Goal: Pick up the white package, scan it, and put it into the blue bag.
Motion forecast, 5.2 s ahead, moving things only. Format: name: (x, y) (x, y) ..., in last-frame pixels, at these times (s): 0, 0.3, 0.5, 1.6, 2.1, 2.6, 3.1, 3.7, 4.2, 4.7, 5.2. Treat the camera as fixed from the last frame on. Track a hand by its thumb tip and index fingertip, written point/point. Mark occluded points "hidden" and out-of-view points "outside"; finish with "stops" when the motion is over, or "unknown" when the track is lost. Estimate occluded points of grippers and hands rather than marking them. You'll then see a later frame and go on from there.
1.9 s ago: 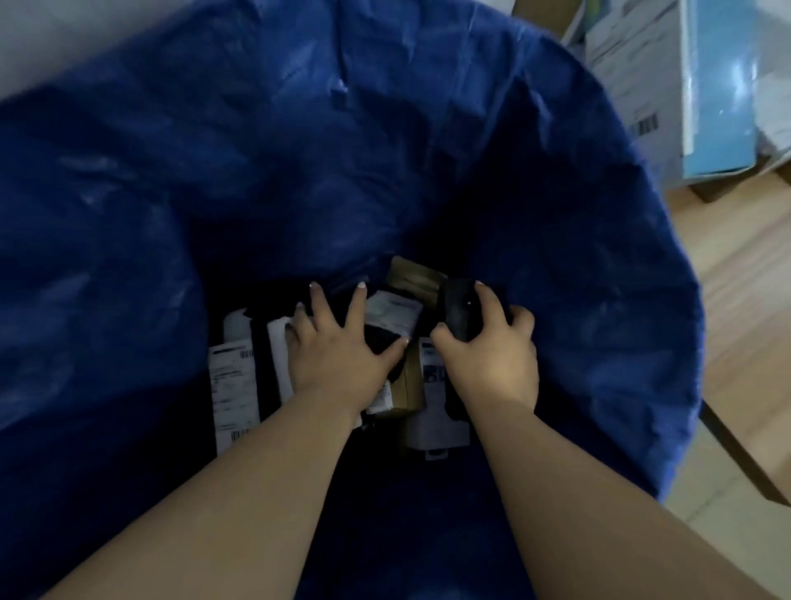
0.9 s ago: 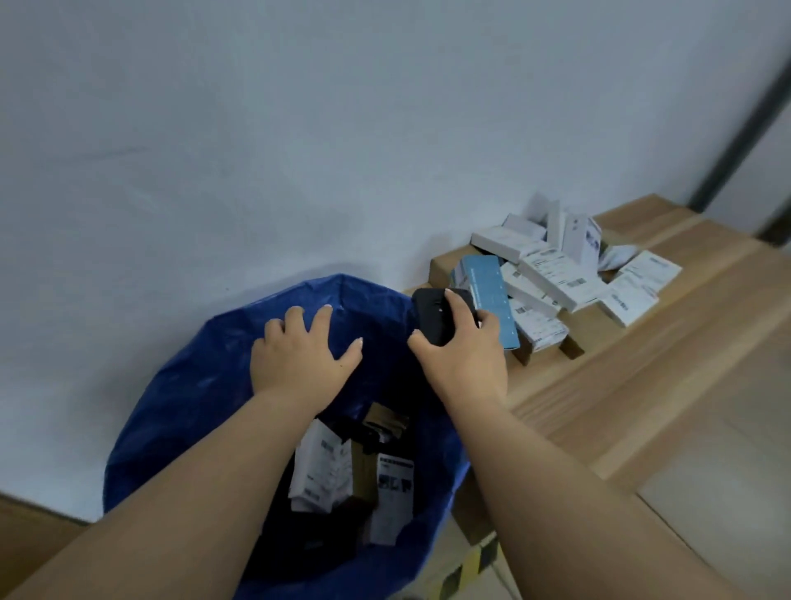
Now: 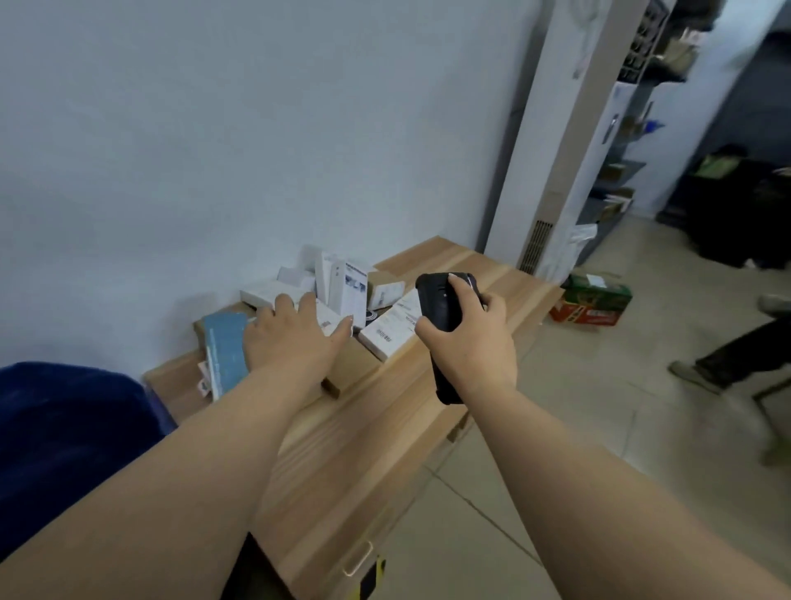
black handheld scanner: (446, 328) (522, 298) (520, 271) (403, 255) (367, 282) (367, 297) (380, 284) (426, 248) (445, 241) (435, 239) (366, 322)
flat white labeled package: (326, 318) (326, 318) (326, 318) (326, 318) (326, 318) (316, 315) (328, 298) (372, 263) (391, 258) (375, 263) (325, 403)
left hand: (349, 315)/(309, 294) (420, 288)/(380, 272) (431, 258)/(396, 245) (358, 276)/(320, 274) (341, 306)/(299, 305) (346, 320)/(296, 317) (356, 315)/(309, 304) (395, 296)/(355, 261) (413, 292)/(374, 254) (398, 285)/(356, 262) (356, 384)/(295, 433)
right hand: (424, 315)/(452, 271) (504, 285)/(527, 252) (506, 261)/(525, 232) (394, 253)/(387, 232) (356, 281)/(350, 262) (358, 296)/(352, 279) (374, 285)/(359, 267) (429, 251)/(399, 235) (450, 243)/(418, 231) (439, 241)/(406, 225) (365, 323)/(321, 281)

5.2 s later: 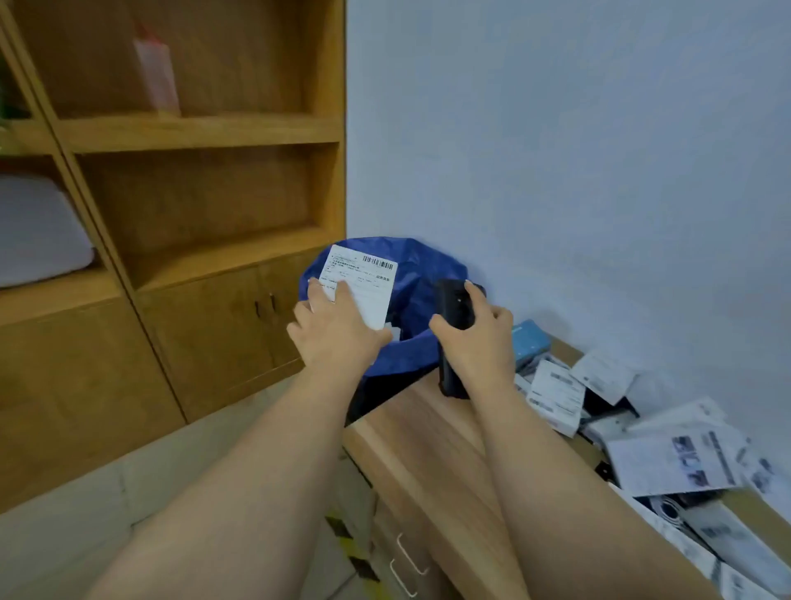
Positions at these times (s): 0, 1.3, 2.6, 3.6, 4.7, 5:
black handheld scanner: (455, 329) (312, 230) (400, 317) (388, 299) (315, 357) (275, 546)
flat white labeled package: (356, 287) (262, 212) (381, 296) (372, 276) (319, 253) hidden
left hand: (391, 325)/(339, 277) (280, 236)/(254, 210) (375, 315)/(379, 296) (374, 293)/(381, 277) (353, 334)/(397, 307) (350, 450)/(415, 427)
right hand: (435, 311)/(468, 277) (304, 221)/(327, 210) (396, 310)/(418, 317) (385, 290)/(407, 298) (330, 337)/(346, 357) (302, 511)/outside

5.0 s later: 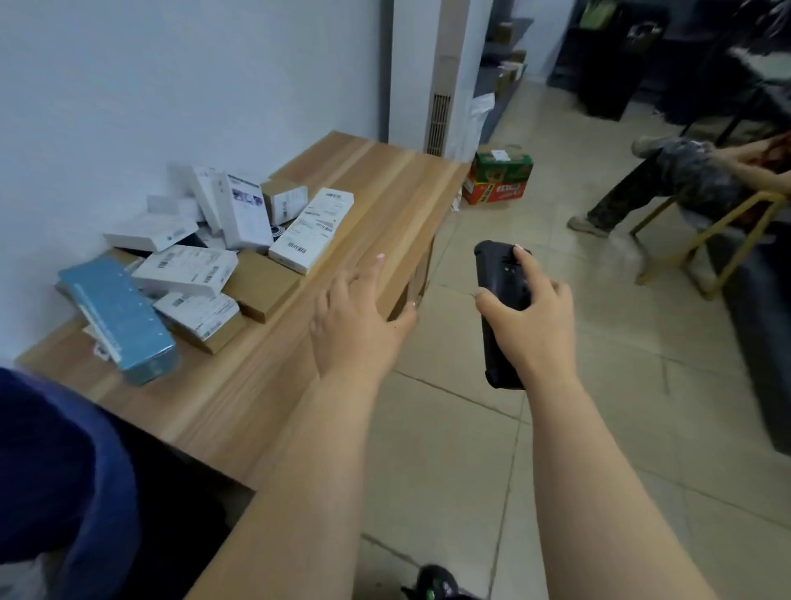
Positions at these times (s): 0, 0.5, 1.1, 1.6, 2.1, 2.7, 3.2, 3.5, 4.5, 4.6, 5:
black handheld scanner: (503, 303) (524, 201) (461, 123) (401, 114) (361, 135) (355, 163) (359, 164) (362, 168) (370, 98) (373, 96) (376, 85)
white box with barcode label: (328, 209) (328, 209) (328, 209) (328, 209) (328, 209) (331, 213) (345, 212) (343, 210) (294, 120) (298, 118) (322, 125)
left hand: (411, 297)/(375, 247) (457, 188)/(416, 164) (418, 124)/(385, 107) (370, 134)/(337, 128) (342, 162)/(311, 160) (355, 194)/(326, 196) (367, 211)/(321, 200) (361, 208)/(321, 199) (323, 135)/(290, 87) (327, 133)/(293, 84) (355, 114)/(325, 112)
right hand: (484, 285)/(522, 240) (510, 187)/(532, 157) (451, 112)/(462, 93) (391, 107)/(389, 91) (350, 129)/(345, 117) (346, 161)/(338, 152) (351, 163)/(340, 155) (354, 168)/(343, 160) (372, 95)/(342, 86) (376, 93)/(345, 84) (375, 79)/(348, 62)

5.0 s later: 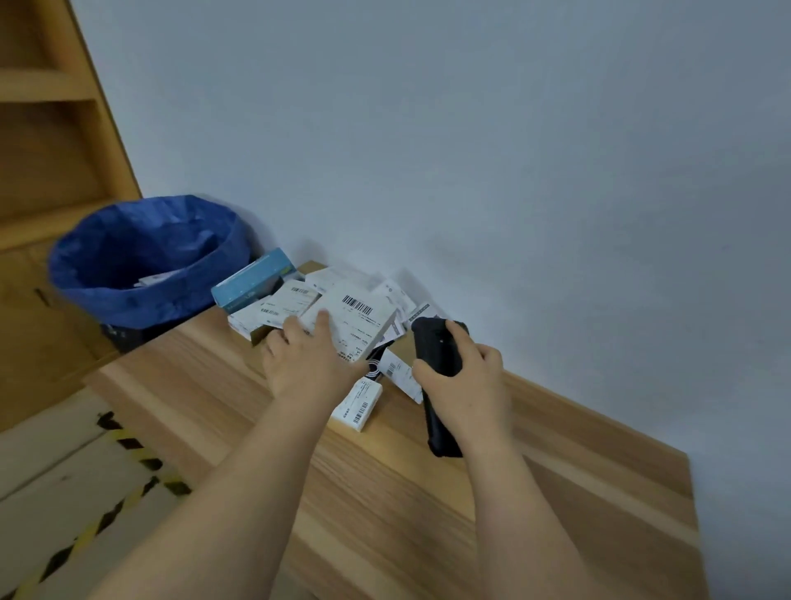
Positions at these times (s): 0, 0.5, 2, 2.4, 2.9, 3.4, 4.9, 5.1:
black handheld scanner: (439, 371) (168, 368) outside outside (43, 186) (140, 211) (159, 258) (142, 245)
white box with barcode label: (347, 320) (80, 347) outside outside (73, 201) (171, 233) (193, 294) (193, 294)
left hand: (373, 354)/(317, 303) (77, 387)/outside outside outside (15, 184)/outside (120, 210)/(121, 191) (166, 245)/(181, 237) (158, 229)/(177, 222)
right hand: (418, 357)/(448, 314) (130, 357)/(177, 299) outside outside (30, 181)/(66, 167) (131, 207)/(161, 200) (158, 251)/(179, 258) (143, 238)/(165, 243)

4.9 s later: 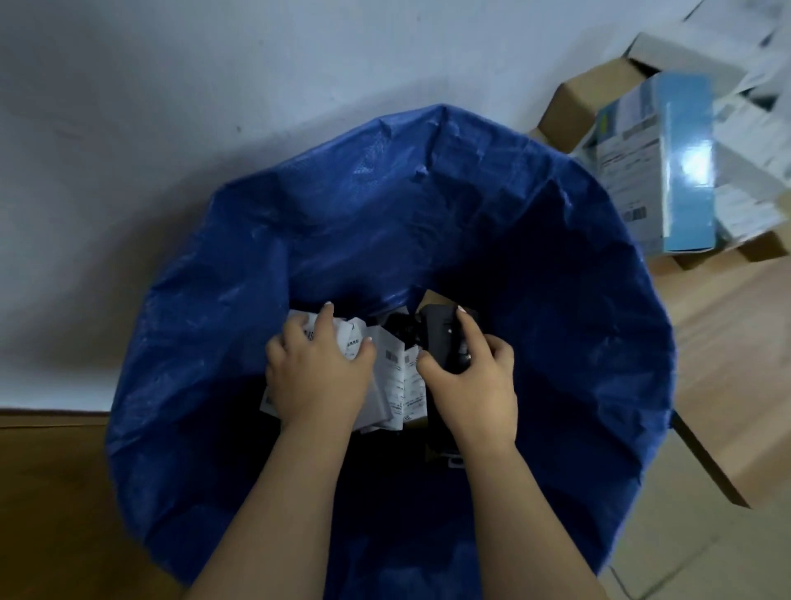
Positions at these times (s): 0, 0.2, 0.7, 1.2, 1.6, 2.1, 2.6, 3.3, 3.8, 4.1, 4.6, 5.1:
black handheld scanner: (442, 353) (503, 363) outside outside outside outside outside outside outside outside outside outside
left hand: (367, 335)/(323, 298) (412, 315)/(363, 267) outside outside outside outside outside outside outside outside outside outside
right hand: (422, 350)/(463, 307) (480, 355)/(525, 300) outside unknown

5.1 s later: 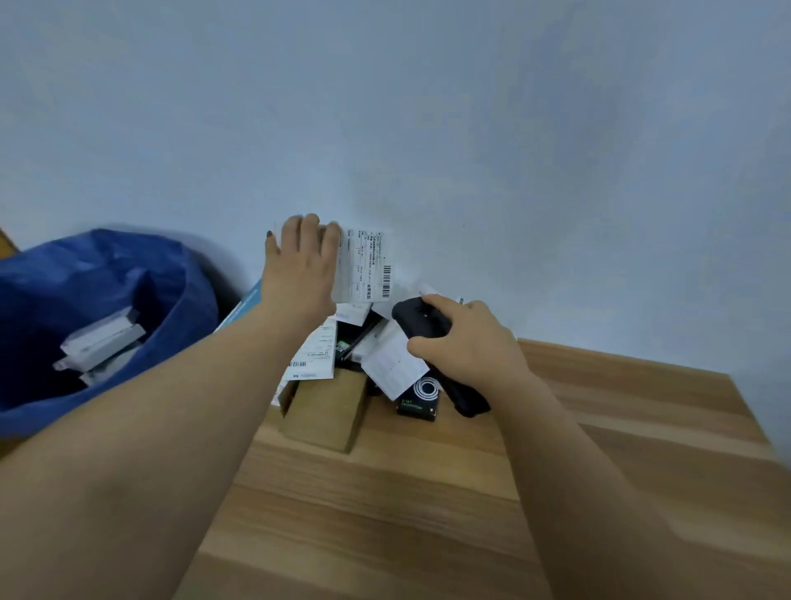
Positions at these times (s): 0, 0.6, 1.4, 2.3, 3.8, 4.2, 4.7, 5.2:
black handheld scanner: (433, 340) (436, 338) (196, 390) outside (92, 275) (132, 318) (155, 352) (121, 328)
white box with barcode label: (349, 265) (334, 255) (30, 384) outside (57, 270) (112, 307) (140, 326) (93, 321)
left hand: (319, 303)/(321, 232) (318, 300)/(300, 217) (91, 415)/outside outside (56, 291)/(55, 258) (105, 326)/(110, 296) (134, 346)/(137, 318) (110, 306)/(122, 289)
right hand: (415, 338)/(423, 290) (411, 341)/(413, 287) (150, 382)/(186, 308) outside (79, 267)/(122, 255) (122, 312)/(159, 305) (147, 346)/(181, 342) (116, 318)/(153, 315)

